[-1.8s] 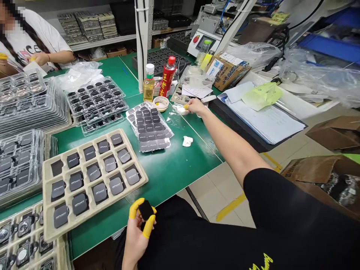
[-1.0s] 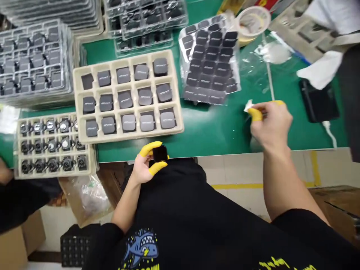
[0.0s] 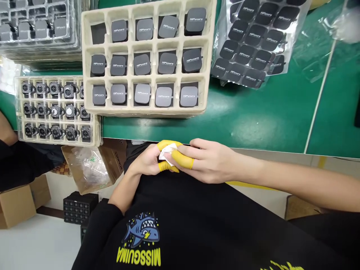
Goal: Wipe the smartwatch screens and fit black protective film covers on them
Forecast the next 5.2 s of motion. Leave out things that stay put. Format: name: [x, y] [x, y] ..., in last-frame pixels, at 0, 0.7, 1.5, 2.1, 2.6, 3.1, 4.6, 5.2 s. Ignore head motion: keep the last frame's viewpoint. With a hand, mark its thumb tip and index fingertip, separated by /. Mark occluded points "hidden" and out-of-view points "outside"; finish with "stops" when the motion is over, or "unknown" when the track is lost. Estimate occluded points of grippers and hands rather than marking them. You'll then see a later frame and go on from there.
black smartwatch body: [168, 155] [162, 145] [159, 143] [152, 141] [157, 146] [153, 145] [150, 144] [151, 149]
small white wiping cloth: [167, 154] [164, 151] [160, 140] [164, 141] [154, 156] [158, 145] [149, 155] [136, 148]
left hand: [177, 175]/[183, 150] [168, 164]/[169, 136] [166, 161]/[164, 133] [159, 158]/[157, 131] [163, 167]/[163, 136] [159, 165]/[155, 133] [155, 164]/[153, 129] [159, 163]/[157, 133]
right hand: [179, 164]/[174, 162] [179, 159]/[167, 160] [178, 143]/[159, 143] [188, 142]/[169, 147] [174, 157]/[161, 157] [185, 142]/[166, 145] [175, 155]/[156, 158] [161, 146]/[144, 148]

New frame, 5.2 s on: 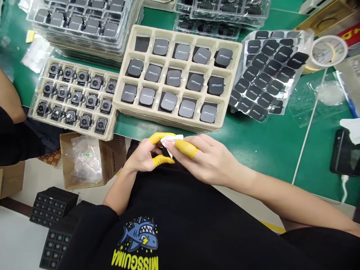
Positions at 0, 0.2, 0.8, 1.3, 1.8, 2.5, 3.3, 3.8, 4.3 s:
black smartwatch body: [166, 151] [164, 148] [165, 150] [162, 150] [162, 156] [167, 145] [169, 141] [166, 142] [165, 140]
small white wiping cloth: [170, 143] [183, 137] [168, 159] [181, 148] [163, 157] [176, 145] [195, 128] [174, 135] hidden
left hand: [173, 166]/[174, 137] [167, 165]/[167, 135] [168, 173]/[172, 144] [164, 169]/[164, 138] [169, 174]/[173, 148] [169, 167]/[172, 136] [171, 158]/[172, 131] [172, 157]/[172, 133] [167, 156]/[168, 131]
right hand: [179, 150]/[164, 147] [195, 141]/[178, 139] [179, 168]/[165, 164] [199, 150]/[181, 143] [174, 162]/[161, 162] unknown

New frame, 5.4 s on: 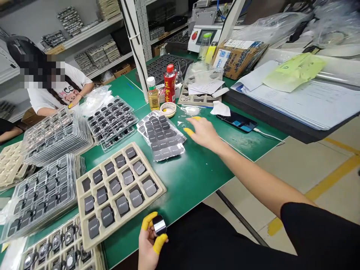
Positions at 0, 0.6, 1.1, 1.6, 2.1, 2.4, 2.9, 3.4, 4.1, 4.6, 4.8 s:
black smartwatch body: [159, 224] [159, 221] [155, 238] [160, 226] outside outside outside outside outside outside outside
sheet of black film covers: [163, 137] [162, 138] [168, 144] [191, 203] [162, 243] outside outside [134, 266] outside [137, 269] [139, 266]
single black film cover: hidden hidden hidden hidden hidden [154, 229] [145, 234] [144, 234] [146, 245] [148, 241] [151, 240]
left hand: [165, 231]/[156, 215] [164, 227]/[155, 213] [157, 258]/[151, 223] [165, 248]/[161, 210] outside/[135, 259] outside outside outside outside outside outside
right hand: [185, 129]/[185, 119] [164, 134]/[163, 131] [182, 142]/[178, 138] [214, 196]/[201, 200] [203, 239]/[186, 195] [158, 239]/[146, 191] [151, 242]/[139, 211] [147, 243]/[137, 214] [147, 251]/[145, 234] [145, 258]/[152, 243] [145, 261]/[156, 250]

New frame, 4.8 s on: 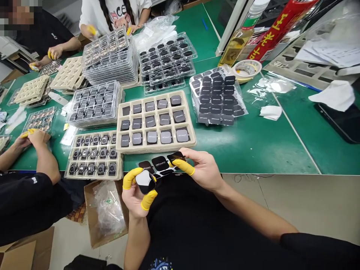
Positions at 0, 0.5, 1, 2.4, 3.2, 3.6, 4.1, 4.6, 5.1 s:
black smartwatch body: [145, 181] [138, 185] [152, 197] [156, 178] [151, 165] stops
sheet of black film covers: [162, 166] [164, 167] [169, 187] [169, 179] [169, 166] [168, 175] [167, 176] stops
single black film cover: [176, 158] [179, 159] [169, 171] [167, 163] [177, 162] [152, 164] [149, 167] stops
left hand: [155, 194]/[140, 171] [148, 203]/[138, 174] [143, 229]/[160, 190] [160, 196]/[160, 170] [155, 182]/[152, 157] [163, 183]/[152, 156] [163, 181]/[149, 155] stops
right hand: [170, 165]/[174, 167] [175, 165]/[171, 173] [167, 177]/[168, 186] [168, 155]/[168, 159] [179, 161]/[182, 160] [156, 157]/[160, 158] [152, 162]/[156, 163] stops

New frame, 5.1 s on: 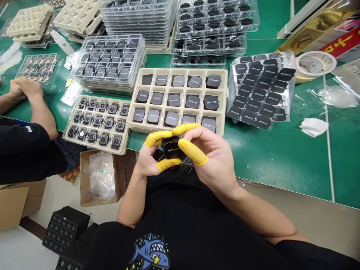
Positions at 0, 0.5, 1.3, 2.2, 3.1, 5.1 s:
black smartwatch body: [171, 148] [170, 148] [172, 148] [171, 148] [170, 149] [146, 82]
sheet of black film covers: [184, 166] [183, 166] [184, 166] [183, 165] [177, 173] [139, 155]
single black film cover: [173, 149] [172, 149] [173, 148] [172, 148] [170, 149] [146, 82]
left hand: [177, 167]/[168, 135] [177, 168]/[168, 135] [177, 168]/[168, 135] [177, 170]/[168, 136] [173, 167]/[170, 135] [44, 53]/[39, 57]
right hand: [178, 142]/[181, 145] [177, 142]/[181, 145] [175, 143]/[179, 144] [179, 143]/[182, 127] [156, 148]/[169, 150] [180, 97]/[179, 99]

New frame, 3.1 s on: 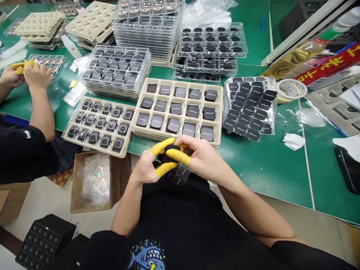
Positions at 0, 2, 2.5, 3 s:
black smartwatch body: [171, 154] [150, 90] stops
sheet of black film covers: [180, 176] [140, 158] [123, 139] [132, 151]
single black film cover: [171, 154] [150, 90] stops
left hand: [176, 170]/[174, 140] [57, 54]/[52, 57] [100, 113]/[112, 109] [117, 143]/[134, 132]
right hand: [163, 150]/[172, 153] [181, 106]/[180, 108] [213, 105]/[220, 95] [213, 101]/[224, 86]

